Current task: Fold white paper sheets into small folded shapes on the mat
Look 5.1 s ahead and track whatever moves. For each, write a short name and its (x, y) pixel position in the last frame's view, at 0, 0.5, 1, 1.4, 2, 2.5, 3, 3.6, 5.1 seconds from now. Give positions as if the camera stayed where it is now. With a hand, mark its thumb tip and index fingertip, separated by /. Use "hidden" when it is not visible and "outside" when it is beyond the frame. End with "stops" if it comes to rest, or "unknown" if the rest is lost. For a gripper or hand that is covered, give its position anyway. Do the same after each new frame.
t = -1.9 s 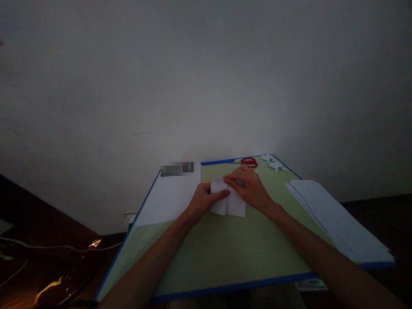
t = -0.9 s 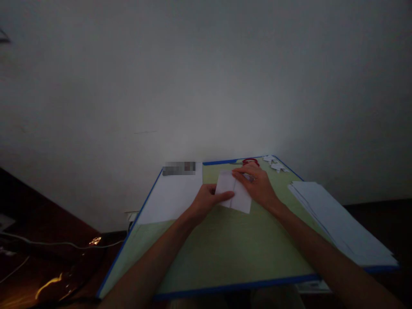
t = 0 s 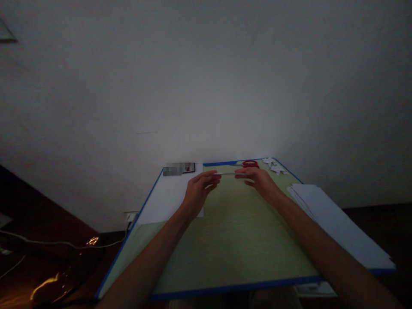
small folded white paper: (227, 174) (226, 174) (226, 181) (227, 182) (228, 202) (230, 202) (230, 203) (230, 202) (228, 191)
left hand: (216, 176)/(216, 174) (215, 179)/(212, 176) (215, 184)/(215, 185) (215, 185)/(215, 187) (209, 197)/(218, 198) (220, 199)/(223, 195) (220, 199)/(223, 192) (219, 200)/(222, 191) (226, 185)/(224, 186)
right hand: (245, 172)/(238, 173) (234, 178)/(239, 182) (233, 182)/(240, 186) (233, 183)/(242, 186) (245, 201)/(232, 200) (232, 202)/(227, 192) (225, 199)/(223, 186) (241, 200)/(233, 184) (231, 183)/(232, 180)

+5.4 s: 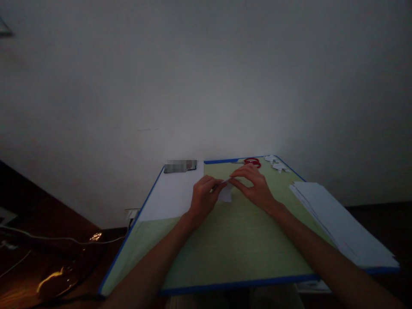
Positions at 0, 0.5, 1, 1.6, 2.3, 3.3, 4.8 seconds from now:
small folded white paper: (225, 190) (227, 181) (227, 182) (229, 178) (228, 193) (229, 200) (231, 202)
left hand: (227, 183)/(225, 185) (223, 181)/(222, 181) (226, 184)/(229, 183) (223, 182)/(226, 181) (221, 180)/(219, 178) (220, 195)/(222, 187) (220, 196)/(226, 191)
right hand: (230, 181)/(230, 178) (235, 176)/(235, 176) (229, 185)/(227, 183) (235, 175)/(235, 174) (230, 190)/(229, 171) (233, 199)/(225, 189) (229, 189)/(224, 187)

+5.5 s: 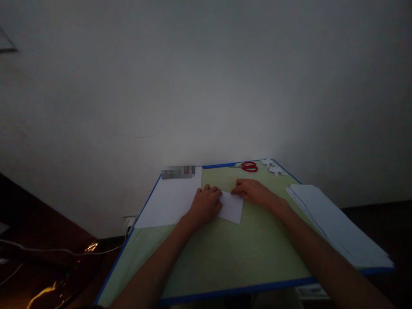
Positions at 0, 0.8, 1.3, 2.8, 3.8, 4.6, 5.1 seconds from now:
right hand: (237, 193)/(231, 197) (234, 200)/(232, 193) (231, 198)/(231, 195) (235, 189)/(232, 188) (228, 196)/(221, 197) (236, 200)/(230, 202) (249, 207)/(241, 210)

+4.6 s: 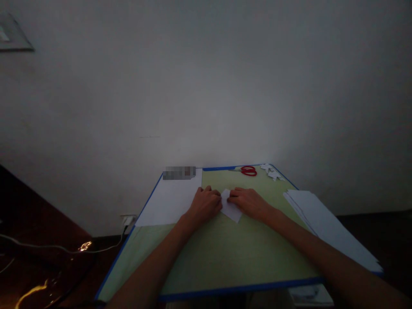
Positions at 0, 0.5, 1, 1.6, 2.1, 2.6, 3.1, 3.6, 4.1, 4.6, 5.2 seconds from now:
small folded white paper: (230, 206) (232, 205) (232, 204) (226, 200) (226, 200) (224, 195) (223, 185) (223, 191) (219, 185) (215, 186) (213, 185)
left hand: (220, 202)/(219, 203) (220, 202)/(219, 205) (220, 202)/(220, 204) (219, 196)/(218, 189) (218, 191)/(219, 195) (217, 186)/(217, 190) (215, 183)/(213, 184) (221, 188)/(213, 180) (220, 185)/(215, 181) (217, 181)/(217, 187) (208, 175)/(215, 182)
right hand: (235, 202)/(230, 204) (248, 210)/(240, 212) (244, 200)/(240, 199) (222, 198)/(221, 192) (225, 200)/(221, 189) (228, 195)/(223, 178) (227, 186)/(230, 164) (228, 186)/(230, 164) (221, 188)/(219, 182) (223, 184)/(216, 177) (214, 194)/(209, 175)

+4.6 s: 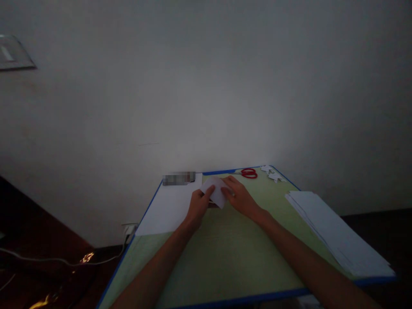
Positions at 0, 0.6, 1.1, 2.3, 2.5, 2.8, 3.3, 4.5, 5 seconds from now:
small folded white paper: (215, 191) (212, 190) (210, 184) (214, 179) (213, 182) (212, 186) (211, 186) (219, 191) (213, 186)
left hand: (216, 186)/(217, 191) (207, 180)/(215, 187) (220, 188)/(213, 182) (215, 184)/(213, 179) (211, 180)/(214, 182) (211, 183)/(212, 188) (208, 181)/(209, 183) (220, 196)/(218, 192) (206, 178)/(210, 183)
right hand: (223, 188)/(215, 182) (213, 199)/(208, 180) (217, 191)/(210, 182) (221, 187)/(219, 183) (224, 190)/(220, 190) (215, 201)/(213, 184) (222, 195)/(217, 192) (224, 186)/(225, 179) (221, 188)/(218, 184)

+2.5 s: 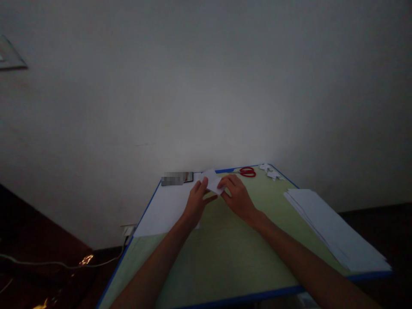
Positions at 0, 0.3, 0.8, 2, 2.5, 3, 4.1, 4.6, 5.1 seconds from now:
small folded white paper: (212, 181) (211, 185) (210, 186) (218, 191) (212, 185) (216, 189) (215, 185) (217, 187) (213, 187)
left hand: (209, 179)/(212, 182) (210, 182)/(211, 188) (207, 181)/(208, 183) (219, 196)/(217, 192) (205, 178)/(209, 183) (209, 182)/(205, 179) (223, 191)/(215, 177) (224, 191)/(221, 182) (219, 187)/(217, 179)
right hand: (223, 189)/(219, 189) (214, 201)/(212, 184) (221, 194)/(216, 191) (222, 185)/(223, 178) (220, 188)/(217, 183) (221, 186)/(215, 180) (220, 191)/(218, 175) (220, 189)/(218, 174) (219, 193)/(214, 176)

